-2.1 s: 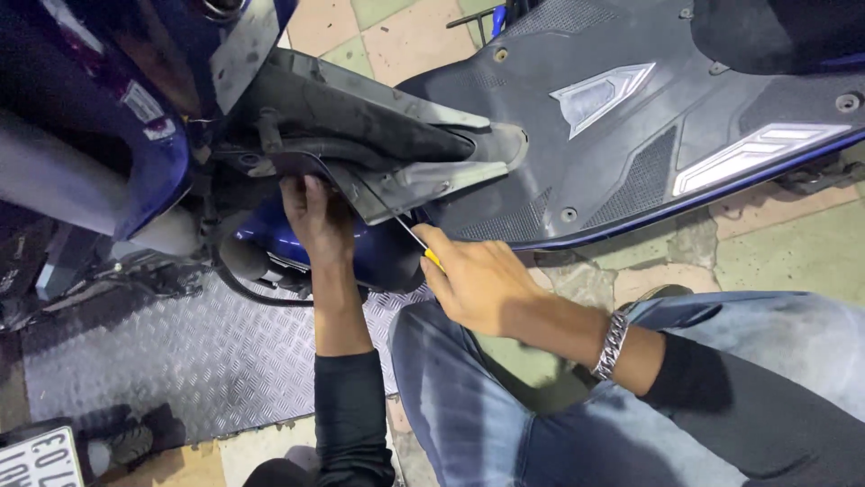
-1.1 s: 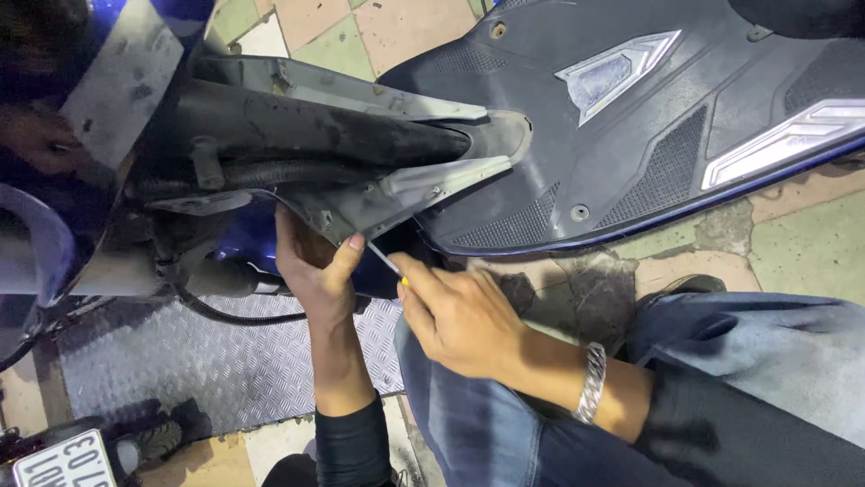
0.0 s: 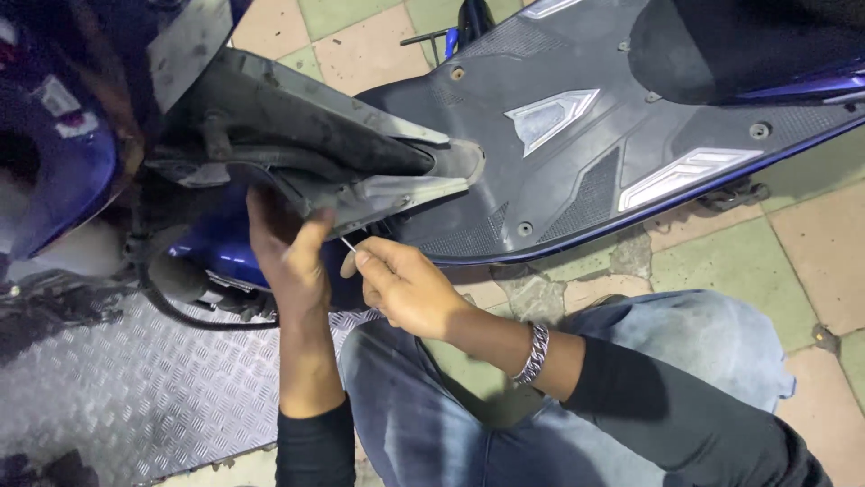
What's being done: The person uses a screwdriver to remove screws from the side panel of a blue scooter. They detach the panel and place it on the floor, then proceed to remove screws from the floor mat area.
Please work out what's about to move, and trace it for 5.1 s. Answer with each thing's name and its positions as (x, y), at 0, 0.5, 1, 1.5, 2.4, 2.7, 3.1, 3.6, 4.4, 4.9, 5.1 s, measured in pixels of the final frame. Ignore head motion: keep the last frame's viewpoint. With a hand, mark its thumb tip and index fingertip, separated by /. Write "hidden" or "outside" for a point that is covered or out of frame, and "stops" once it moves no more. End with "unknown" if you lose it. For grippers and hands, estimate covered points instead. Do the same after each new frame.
yellow-handled screwdriver: (351, 248) (346, 247) (348, 247) (347, 251) (338, 257) (353, 254) (371, 224) (366, 220) (388, 201) (377, 161) (353, 173)
blue side panel with grey inside: (354, 200) (348, 201) (345, 200) (346, 200) (347, 207) (350, 204) (346, 206) (331, 210) (329, 209) (331, 203) (330, 201)
left hand: (335, 210)/(275, 170) (343, 209)/(282, 178) (338, 220)/(281, 188) (335, 219)/(280, 188) (327, 221)/(288, 184) (316, 205)/(274, 177) (318, 214)/(276, 182) (319, 216)/(266, 179) (312, 217)/(278, 190) (315, 221)/(257, 172) (313, 211)/(280, 187)
right hand: (364, 254)/(344, 271) (360, 259)/(343, 278) (360, 261)/(347, 280) (359, 260)/(347, 283) (350, 267)/(334, 282) (367, 265)/(357, 280) (383, 233)/(369, 255) (378, 226)/(371, 252) (371, 198)/(359, 199) (373, 163)/(358, 174) (377, 168)/(352, 180)

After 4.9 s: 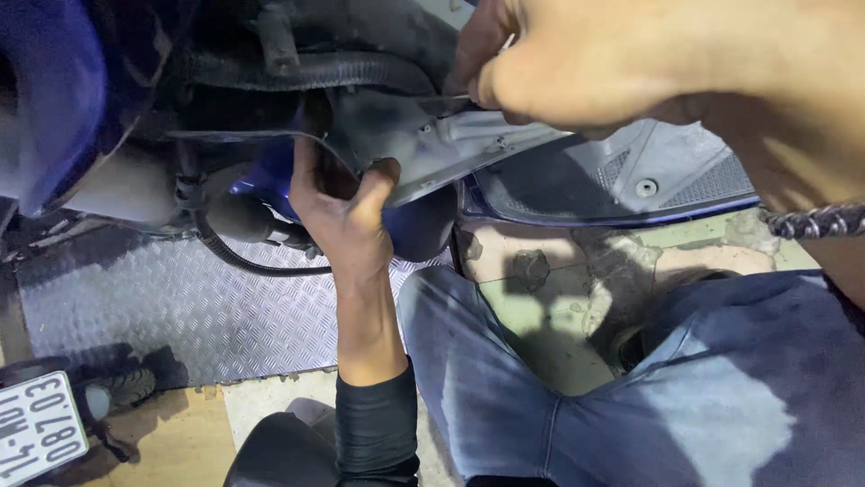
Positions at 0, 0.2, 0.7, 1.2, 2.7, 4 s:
yellow-handled screwdriver: (484, 89) (452, 105) (467, 137) (500, 153) (486, 206) (472, 205)
blue side panel with grey inside: (412, 142) (411, 140) (412, 147) (409, 148) (430, 140) (441, 146)
left hand: (392, 165)/(325, 97) (390, 153)/(352, 119) (400, 154)/(353, 108) (398, 155)/(361, 116) (429, 154)/(374, 115) (441, 152)/(406, 119)
right hand: (481, 91)/(455, 107) (490, 99)/(447, 115) (497, 153)/(502, 189) (490, 149)/(471, 145) (497, 222)/(480, 189) (486, 225)/(471, 181)

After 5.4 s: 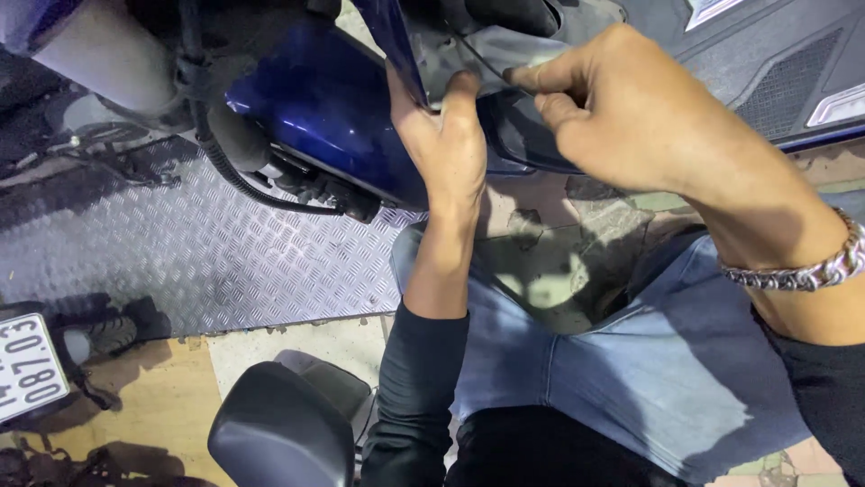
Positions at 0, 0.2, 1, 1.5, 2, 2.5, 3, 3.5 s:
yellow-handled screwdriver: (514, 85) (492, 79) (494, 103) (485, 100) (467, 85) (450, 64) (446, 58) (458, 63)
blue side panel with grey inside: (459, 57) (458, 55) (455, 62) (455, 65) (442, 64) (437, 54) (431, 59) (448, 57)
left hand: (462, 78)/(428, 35) (460, 74)/(423, 36) (452, 83)/(415, 40) (454, 82)/(415, 35) (415, 81)/(328, 14) (412, 84)/outside (410, 87)/(363, 4) (416, 95)/(345, 26)
right hand: (551, 103)/(509, 83) (533, 128)/(503, 86) (523, 150)/(500, 91) (513, 150)/(493, 89) (502, 142)/(473, 92) (493, 112)/(450, 61) (494, 111)/(463, 102) (496, 124)/(476, 119)

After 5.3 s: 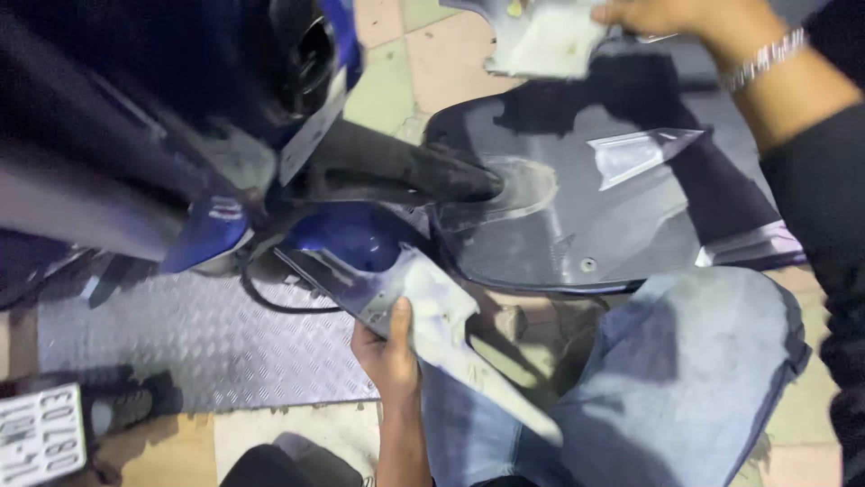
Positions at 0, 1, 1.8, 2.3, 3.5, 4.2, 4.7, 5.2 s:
yellow-handled screwdriver: (655, 37) (679, 399) (581, 349) (550, 348) (594, 332) (463, 378) (462, 360) (488, 348)
blue side panel with grey inside: (416, 311) (592, 449) (529, 380) (516, 377) (444, 413) (386, 398) (374, 390) (373, 372)
blue side panel with grey inside: (541, 37) (619, 400) (562, 347) (534, 367) (460, 404) (395, 384) (380, 372) (391, 379)
metal tray with screws: hidden (482, 279) (482, 279) (482, 279) (517, 321) (411, 386) (396, 376) (396, 376)
left hand: (401, 301)/(393, 292) (563, 394)/(573, 392) (562, 384)/(530, 376) (561, 396)/(498, 373) (484, 410)/(433, 426) (422, 391)/(362, 413) (405, 379)/(367, 406) (408, 329)/(388, 329)
right hand: (597, 9)/(607, 28) (651, 413)/(637, 397) (564, 361)/(551, 340) (535, 364)/(525, 352) (577, 339)/(583, 324) (457, 387)/(455, 367) (466, 370)/(460, 365) (510, 367)/(495, 347)

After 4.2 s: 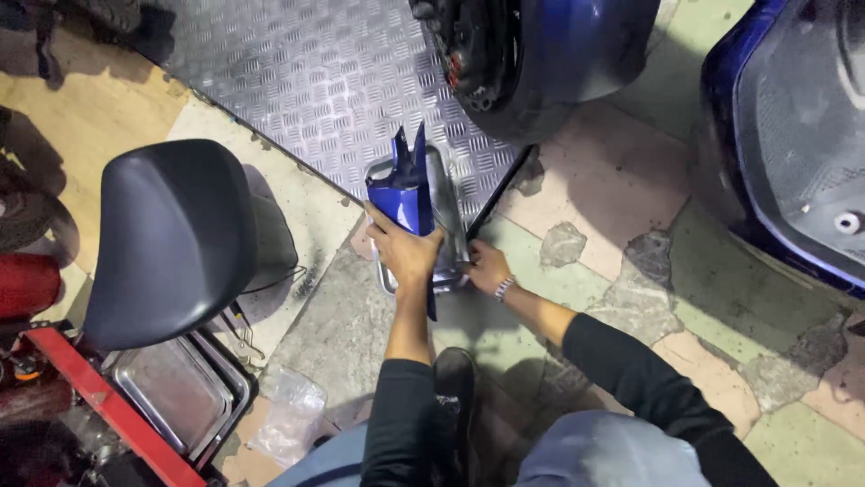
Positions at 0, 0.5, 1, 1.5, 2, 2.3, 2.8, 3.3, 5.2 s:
yellow-handled screwdriver: (468, 262) (483, 246) (621, 227) outside outside outside outside outside hidden
blue side panel with grey inside: (399, 210) (385, 197) (420, 182) stops
blue side panel with grey inside: (423, 203) (407, 184) (473, 206) stops
left hand: (437, 235)/(364, 203) (424, 212)/(364, 208) (546, 126)/(520, 107) (824, 32)/outside outside outside outside outside outside
right hand: (456, 265)/(467, 248) (480, 257)/(477, 249) (627, 266)/(625, 234) outside outside outside outside outside unknown

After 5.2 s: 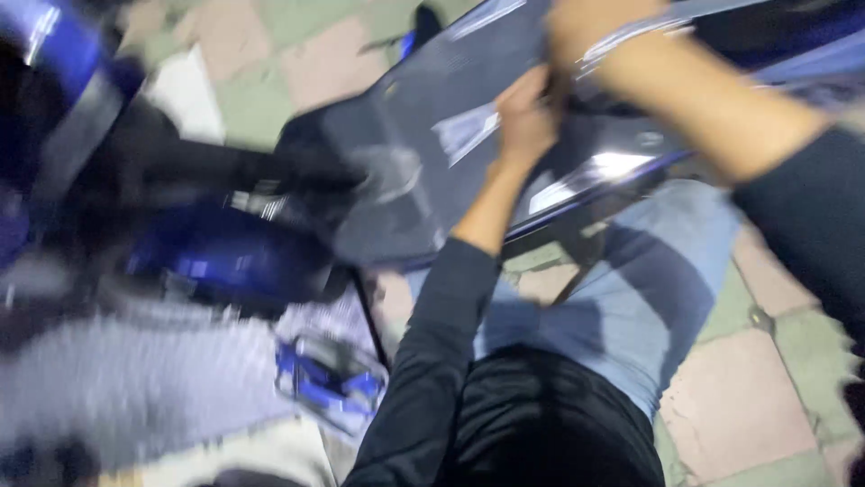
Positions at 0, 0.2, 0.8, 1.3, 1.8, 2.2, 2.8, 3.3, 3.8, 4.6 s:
left hand: (560, 86)/(561, 88) (570, 80)/(571, 77) (578, 53)/(578, 43) (571, 62)/(560, 52) (561, 65)/(557, 62) (565, 56)/(556, 52) (574, 55)/(570, 55) (568, 53)/(549, 62) (561, 114)/(549, 105) (523, 50)/(533, 40)

